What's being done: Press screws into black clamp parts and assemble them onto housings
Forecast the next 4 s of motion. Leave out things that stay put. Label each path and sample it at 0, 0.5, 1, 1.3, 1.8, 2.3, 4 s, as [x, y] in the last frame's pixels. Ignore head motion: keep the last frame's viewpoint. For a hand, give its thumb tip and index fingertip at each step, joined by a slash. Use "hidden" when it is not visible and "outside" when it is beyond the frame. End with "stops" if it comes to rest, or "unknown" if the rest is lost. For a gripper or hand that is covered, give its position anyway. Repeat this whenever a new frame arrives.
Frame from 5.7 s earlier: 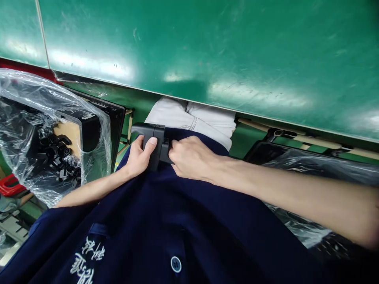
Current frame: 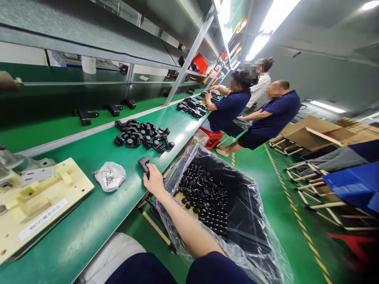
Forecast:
black clamp part: [144, 165] [128, 251] outside outside outside outside outside
right hand: [144, 172]/[144, 165] outside/[109, 281] outside outside outside outside outside

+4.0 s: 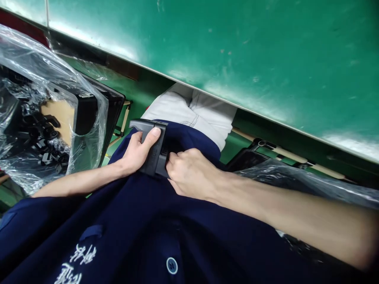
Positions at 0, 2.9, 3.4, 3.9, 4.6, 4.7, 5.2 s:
black plastic housing: hidden hidden [161, 24] hidden hidden hidden [189, 3]
black clamp part: hidden hidden hidden [285, 136] [205, 180] [201, 178] [292, 124]

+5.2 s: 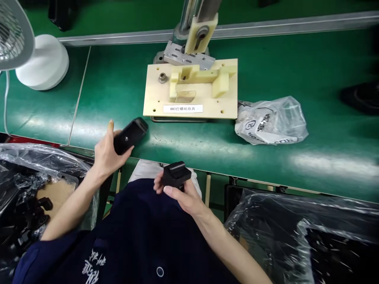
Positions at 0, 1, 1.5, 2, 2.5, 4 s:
black plastic housing: [130, 136] [149, 190] [142, 195] [140, 205] [138, 210] [134, 192]
black clamp part: [176, 175] [180, 201] [175, 197] [160, 204] [151, 204] [149, 195]
left hand: [131, 143]/[111, 117] [147, 215]/[152, 197] [147, 210]/[152, 204] [142, 188]/[150, 200] [142, 183]/[145, 202] [137, 178]/[133, 193]
right hand: [167, 188]/[159, 177] [156, 208]/[154, 203] [164, 205]/[172, 211] [158, 211]/[165, 210] [161, 205]/[164, 211] [139, 204]/[151, 202]

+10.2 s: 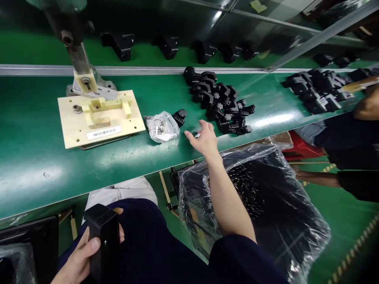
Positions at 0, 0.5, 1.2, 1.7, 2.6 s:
black plastic housing: [104, 238] [103, 240] [93, 235] [93, 239] [83, 231]
black clamp part: [179, 118] [180, 115] [161, 188] [116, 223] [101, 245]
left hand: [97, 233]/[116, 211] [99, 229]/[118, 210] [88, 211]/[106, 213] [89, 208]/[101, 224] [77, 208]/[84, 226]
right hand: [186, 131]/[196, 121] [177, 124]/[184, 113] [169, 183]/[159, 191] [108, 235]/[123, 230] [108, 245]/[111, 244]

